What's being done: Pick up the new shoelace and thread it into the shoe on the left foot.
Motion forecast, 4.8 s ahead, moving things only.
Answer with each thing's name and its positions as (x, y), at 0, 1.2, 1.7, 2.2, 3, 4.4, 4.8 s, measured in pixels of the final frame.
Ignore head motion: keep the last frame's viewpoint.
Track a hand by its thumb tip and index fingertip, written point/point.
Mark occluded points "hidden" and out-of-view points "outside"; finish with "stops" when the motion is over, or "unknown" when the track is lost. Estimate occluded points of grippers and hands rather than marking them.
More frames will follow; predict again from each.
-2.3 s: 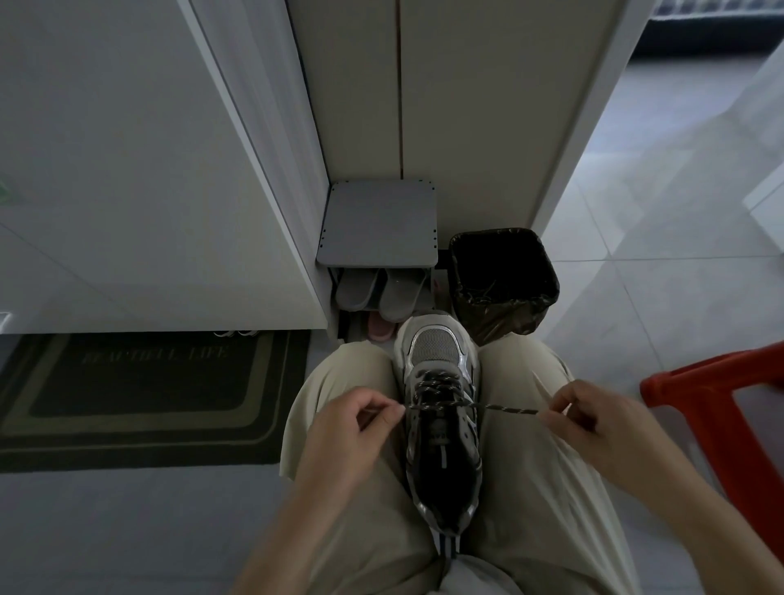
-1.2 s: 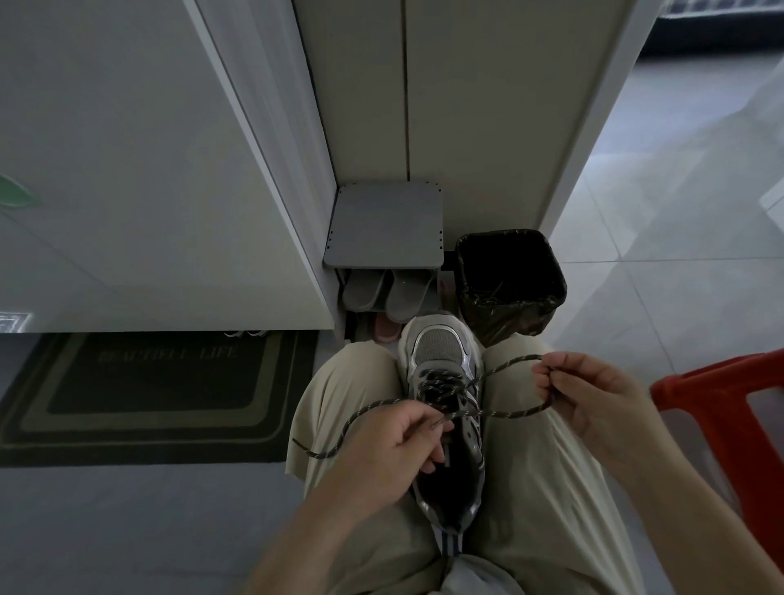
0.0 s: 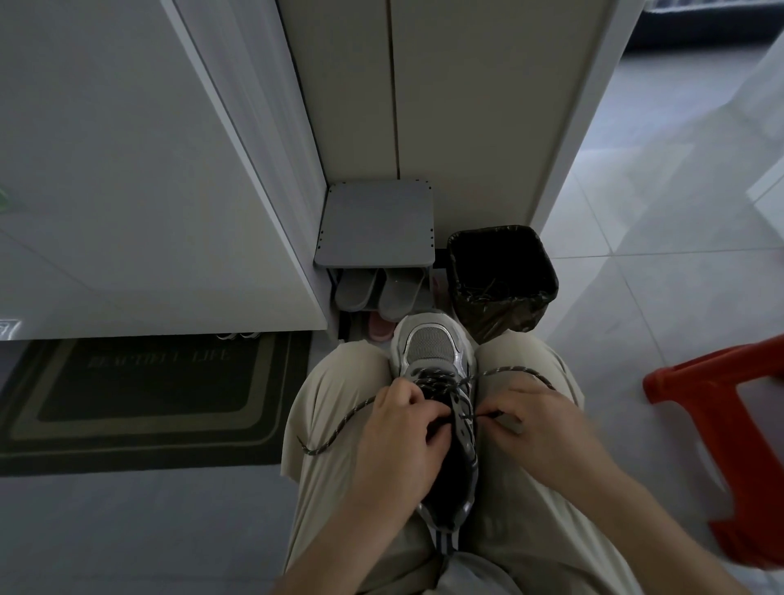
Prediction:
dark striped shoelace: (440, 388) (433, 395) (439, 389) (430, 396) (432, 396) (419, 394) (425, 391)
left hand: (460, 416)/(458, 393) (313, 449)/(312, 455) (443, 425)/(442, 410) (348, 448)/(346, 450) (395, 438)/(385, 450) (397, 407)/(396, 404) (400, 410)/(401, 409)
right hand: (482, 421)/(474, 419) (456, 435)/(469, 364) (449, 432)/(462, 361) (453, 432)/(460, 378) (448, 434)/(455, 403) (425, 363)/(422, 363) (433, 423)/(430, 410)

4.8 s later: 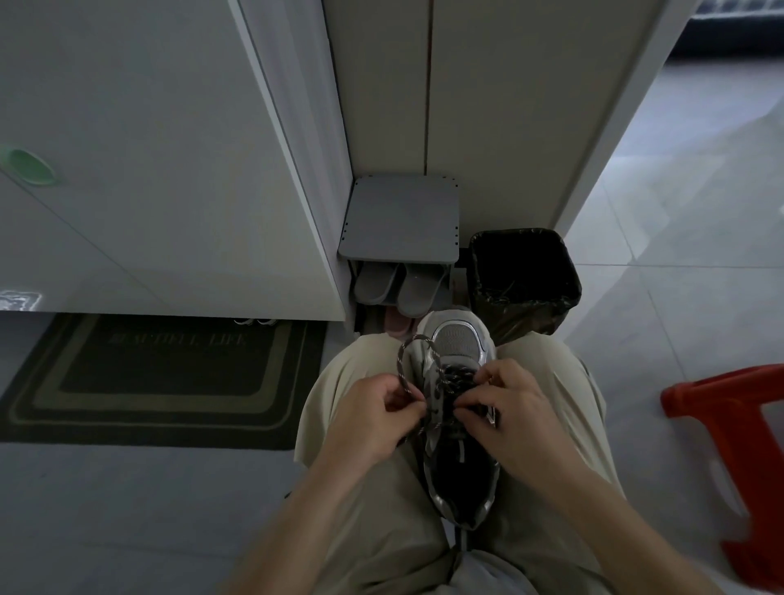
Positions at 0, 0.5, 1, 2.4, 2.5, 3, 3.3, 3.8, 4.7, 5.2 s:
left hand: (425, 403)/(426, 402) (459, 431)/(435, 401) (442, 428)/(422, 386) (448, 463)/(430, 456) (441, 439)/(434, 442) (476, 440)/(475, 422) (480, 436)/(481, 415) (482, 440)/(483, 421) (410, 457)/(405, 456) (384, 463)/(378, 468)
right hand: (456, 418)/(454, 405) (443, 419)/(439, 414) (530, 407)/(530, 407) (579, 390)/(559, 374) (542, 393)/(543, 381) (508, 425)/(499, 420) (506, 421)/(498, 425) (499, 429)/(494, 433) (472, 450)/(488, 428) (473, 452)/(483, 428)

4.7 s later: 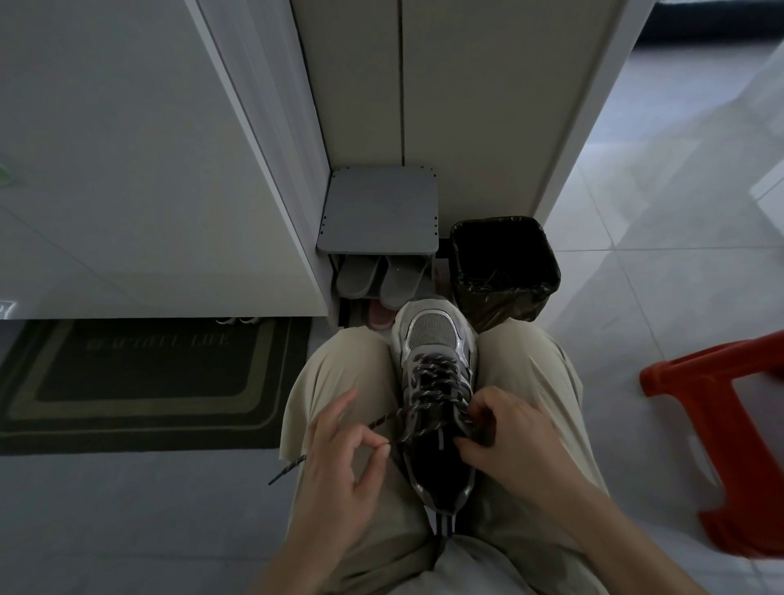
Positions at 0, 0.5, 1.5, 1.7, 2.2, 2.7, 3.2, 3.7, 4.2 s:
left hand: (389, 448)/(384, 447) (364, 455)/(359, 461) (452, 431)/(444, 433) (444, 436)/(437, 439) (432, 461)/(423, 468) (438, 440)/(419, 449) (393, 411)/(402, 404) (369, 382)/(378, 367) (388, 408)/(389, 403)
right hand: (452, 437)/(467, 416) (452, 440)/(462, 416) (447, 410)/(462, 408) (443, 432)/(462, 409) (448, 431)/(460, 419) (454, 404)/(462, 412) (453, 395)/(465, 399) (417, 324)/(425, 335) (403, 329)/(403, 335)

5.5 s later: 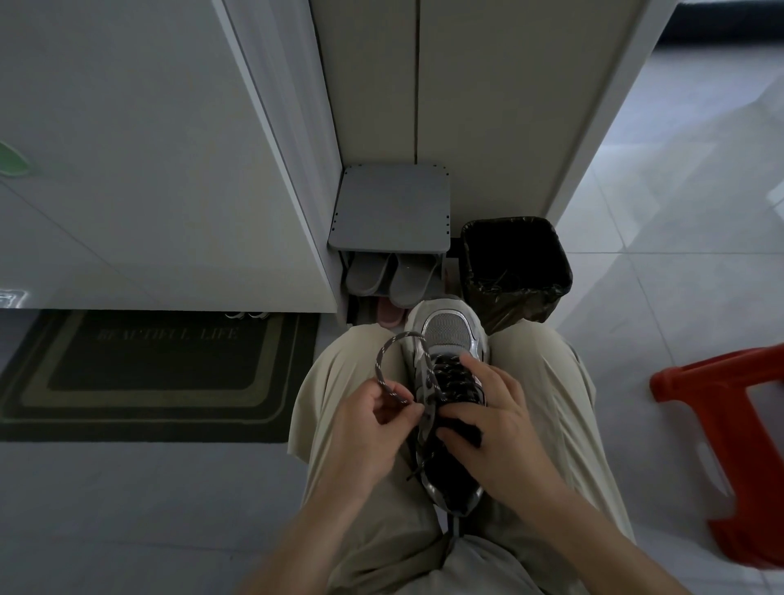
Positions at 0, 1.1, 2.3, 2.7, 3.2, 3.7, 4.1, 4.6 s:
left hand: (419, 407)/(412, 397) (434, 429)/(414, 396) (437, 428)/(423, 357) (436, 430)/(435, 382) (433, 431)/(424, 413) (451, 425)/(434, 384) (431, 420)/(431, 378) (442, 405)/(441, 373)
right hand: (438, 431)/(431, 416) (487, 418)/(480, 417) (520, 424)/(519, 415) (448, 426)/(450, 429) (512, 430)/(521, 442) (457, 426)/(468, 378) (479, 427)/(458, 372) (476, 419)/(476, 354)

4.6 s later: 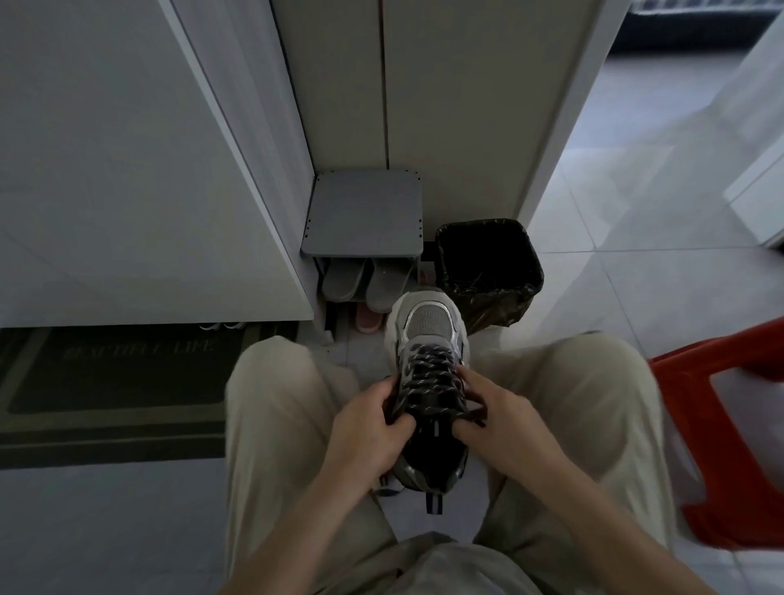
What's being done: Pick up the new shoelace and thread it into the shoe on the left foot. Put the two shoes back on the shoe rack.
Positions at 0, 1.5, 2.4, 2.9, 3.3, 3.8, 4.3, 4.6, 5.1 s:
grey and silver sneaker: (429, 395) (442, 418) (445, 412) (445, 415) (445, 415) (445, 417) stops
dark striped shoelace: (430, 378) (444, 412) (445, 408) (446, 411) (446, 411) (446, 414) stops
left hand: (414, 408)/(413, 375) (411, 393)/(408, 396) (436, 422)/(433, 420) (436, 419)/(436, 415) (437, 411)/(434, 410) (438, 414)/(435, 409) (434, 409)/(434, 406) (432, 408)/(431, 403) (440, 414)/(429, 413)
right hand: (448, 420)/(447, 355) (465, 421)/(463, 393) (460, 419)/(462, 417) (459, 420)/(459, 414) (460, 421)/(461, 416) (456, 414)/(457, 413) (458, 411)/(456, 408) (455, 408)/(455, 404) (445, 412)/(459, 417)

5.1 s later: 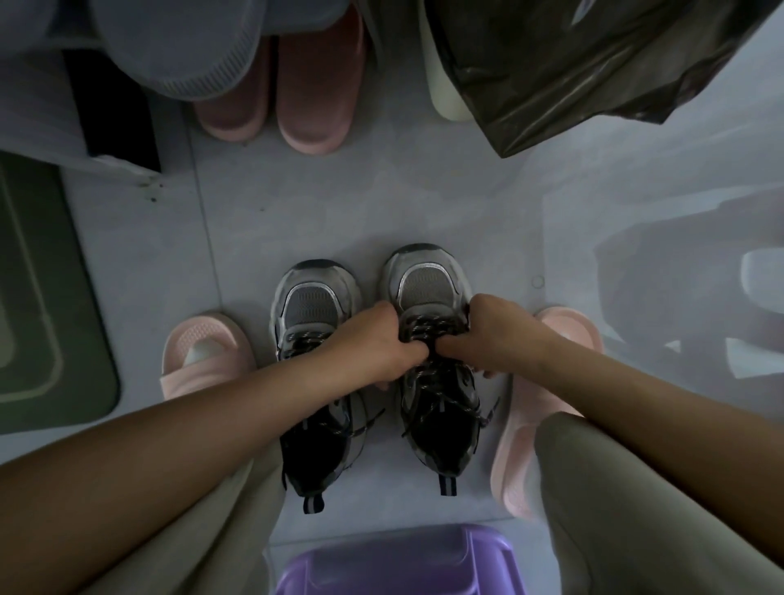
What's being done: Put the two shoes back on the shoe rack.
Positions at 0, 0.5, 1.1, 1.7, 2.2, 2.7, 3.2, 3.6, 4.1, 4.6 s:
grey and silver sneaker: (434, 364) (434, 363) (434, 364) (432, 364) (433, 363) (433, 363) (431, 361) (429, 365) (466, 311) (449, 308)
grey and silver sneaker: (315, 378) (315, 378) (315, 378) (315, 378) (315, 378) (315, 378) (315, 378) (319, 373) (344, 316) (353, 289)
dark striped shoelace: (436, 361) (436, 355) (437, 356) (435, 358) (436, 354) (436, 355) (435, 352) (431, 354) (467, 295) (433, 279)
dark striped shoelace: (307, 346) (307, 346) (307, 346) (307, 346) (307, 346) (307, 346) (307, 346) (307, 346) (332, 307) (338, 281)
left hand: (423, 344)/(400, 339) (421, 349)/(406, 348) (423, 357)/(412, 354) (422, 397)/(404, 375) (419, 415)/(412, 410) (438, 420)/(437, 433) (431, 408)/(405, 466) (311, 370)/(274, 381) (320, 355)/(302, 387) (349, 360)/(309, 384)
right hand: (434, 340)/(464, 346) (457, 340)/(462, 316) (444, 349)/(462, 336) (466, 394)/(458, 332) (493, 430)/(488, 432) (458, 428)/(460, 424) (427, 432)/(475, 426) (445, 385)/(511, 380) (501, 312)/(499, 285) (389, 333)/(414, 327)

